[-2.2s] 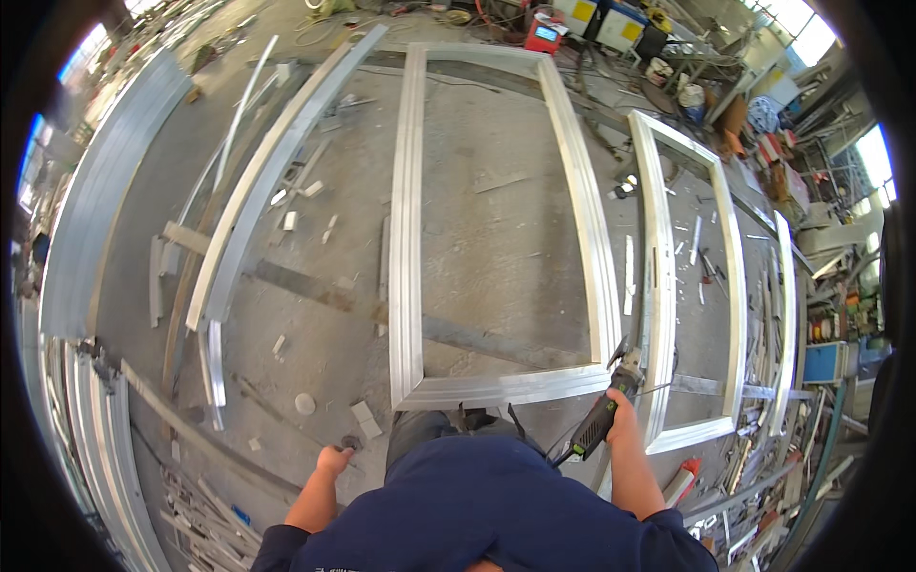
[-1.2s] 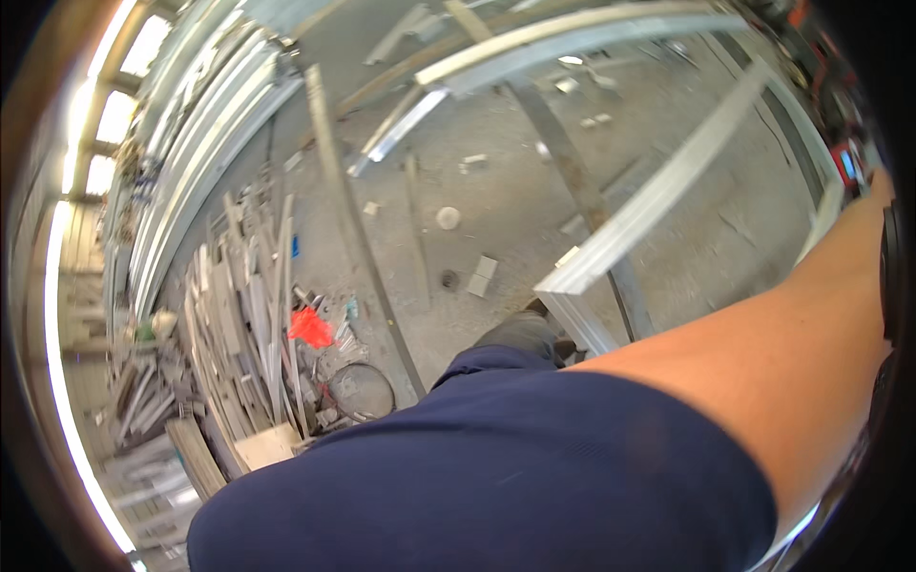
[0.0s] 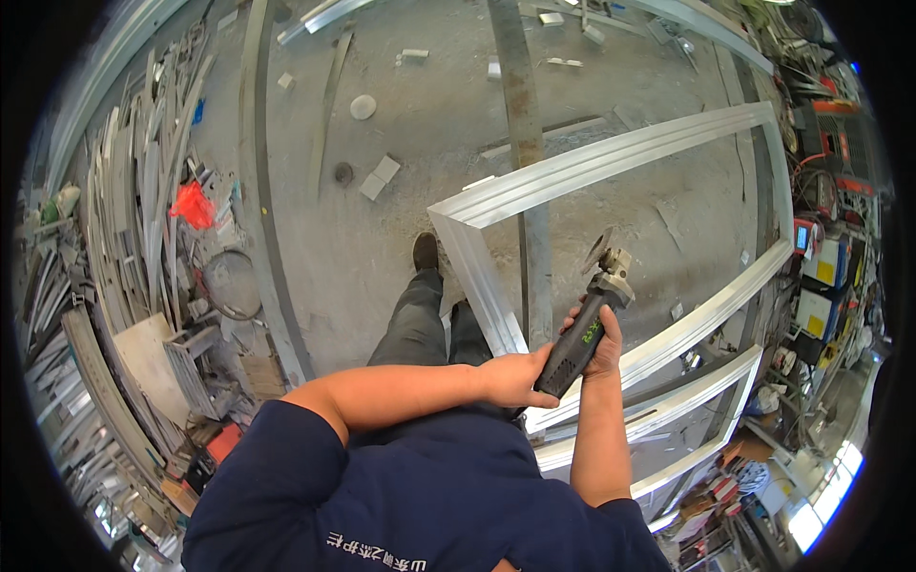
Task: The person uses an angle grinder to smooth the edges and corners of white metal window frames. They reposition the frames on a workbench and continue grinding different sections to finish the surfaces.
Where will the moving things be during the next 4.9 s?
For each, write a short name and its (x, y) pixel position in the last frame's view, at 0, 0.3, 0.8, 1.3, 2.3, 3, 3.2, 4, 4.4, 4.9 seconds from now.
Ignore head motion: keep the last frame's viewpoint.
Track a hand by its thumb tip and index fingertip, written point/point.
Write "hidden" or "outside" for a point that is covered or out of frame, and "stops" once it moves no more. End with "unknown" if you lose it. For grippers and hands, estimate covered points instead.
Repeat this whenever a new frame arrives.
black and green angle grinder: (585, 326) (563, 307) (524, 255) (512, 261) (519, 261) (515, 255) stops
black grinder power cord: hidden hidden (525, 339) (522, 332) (518, 326) (517, 325) (517, 325) (512, 320) stops
left hand: (552, 406)/(554, 345) (532, 377)/(536, 322) (539, 279)/(541, 277) (529, 264)/(537, 273) (532, 271)/(550, 270) (526, 263)/(545, 265) stops
right hand: (606, 307)/(583, 299) (577, 284)/(563, 283) (521, 283)/(535, 268) (520, 290)/(528, 272) (524, 294)/(534, 268) (521, 283)/(530, 262) (522, 284)/(530, 263) (518, 280)/(526, 261) (516, 279)/(525, 259) unknown

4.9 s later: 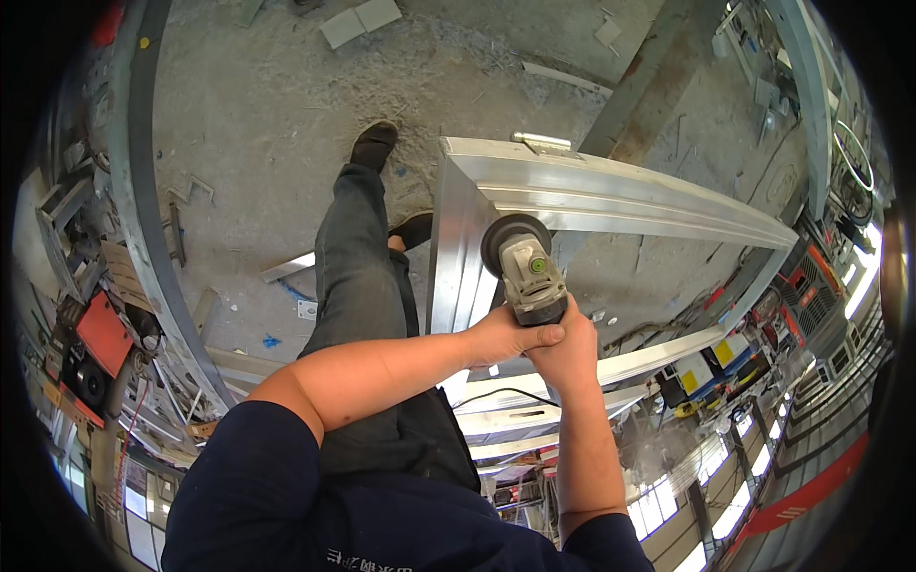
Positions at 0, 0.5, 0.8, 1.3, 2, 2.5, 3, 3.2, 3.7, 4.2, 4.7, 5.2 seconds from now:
black and green angle grinder: (532, 283) (531, 280) (530, 281) (528, 276) (527, 293) (530, 289) (529, 289) (529, 288) (517, 301) (517, 372) (485, 391) (362, 386)
black grinder power cord: (501, 389) (501, 396) (503, 396) (506, 393) (505, 384) (508, 376) (508, 375) (506, 378) (495, 382) (455, 409) (416, 434) (380, 455)
left hand: (563, 331)/(562, 310) (562, 330)/(563, 310) (562, 330)/(563, 309) (563, 326)/(561, 308) (564, 333)/(562, 316) (564, 333)/(561, 316) (562, 335)/(559, 316) (561, 333)/(555, 315) (555, 335)/(548, 313) (535, 413)/(519, 398) (483, 449)/(450, 388) (239, 440)/(256, 375)

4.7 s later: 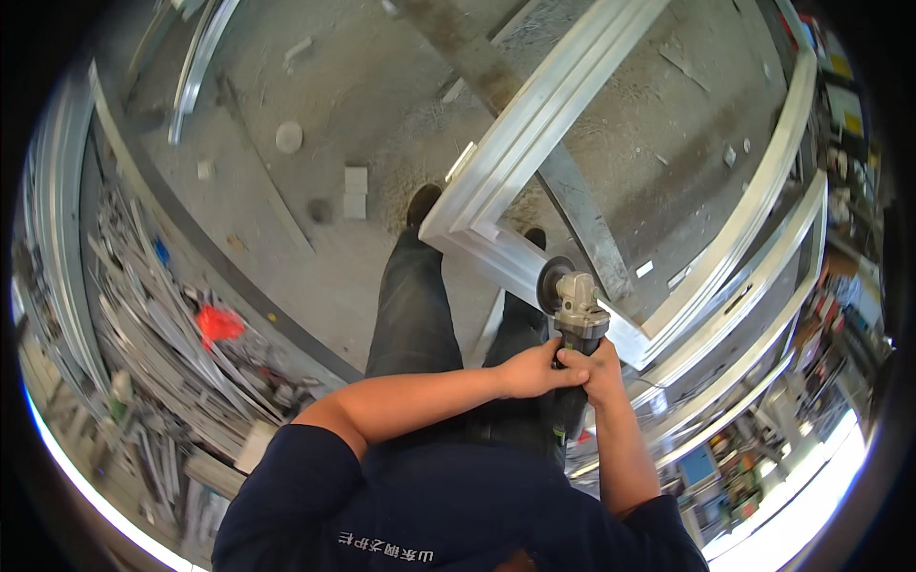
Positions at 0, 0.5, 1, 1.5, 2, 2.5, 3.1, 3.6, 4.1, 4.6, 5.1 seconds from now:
black and green angle grinder: (578, 329) (485, 377) (368, 428) (296, 352) (326, 254) (367, 202) (374, 198) (378, 200) (376, 186) (362, 209) (367, 205)
black grinder power cord: (565, 390) (556, 420) (410, 352) (415, 256) (399, 111) (435, 161) (453, 180) (455, 188) (483, 187) (472, 187) (461, 186)
left hand: (586, 375)/(566, 343) (412, 435)/(428, 405) (344, 354)/(351, 336) (536, 277)/(534, 264) (437, 145)/(448, 145) (349, 196)/(356, 179) (338, 206)/(350, 194) (338, 199)/(355, 189) (341, 178)/(366, 170) (325, 203)/(337, 202) (338, 207)/(344, 202)
right hand: (563, 353)/(568, 336) (492, 380)/(492, 365) (378, 437)/(385, 413) (315, 371)/(318, 351) (344, 268)/(340, 252) (388, 218)/(377, 203) (391, 200)/(383, 186) (390, 204)/(381, 190) (398, 192)/(396, 180) (381, 210)/(370, 199) (385, 204)/(378, 193)

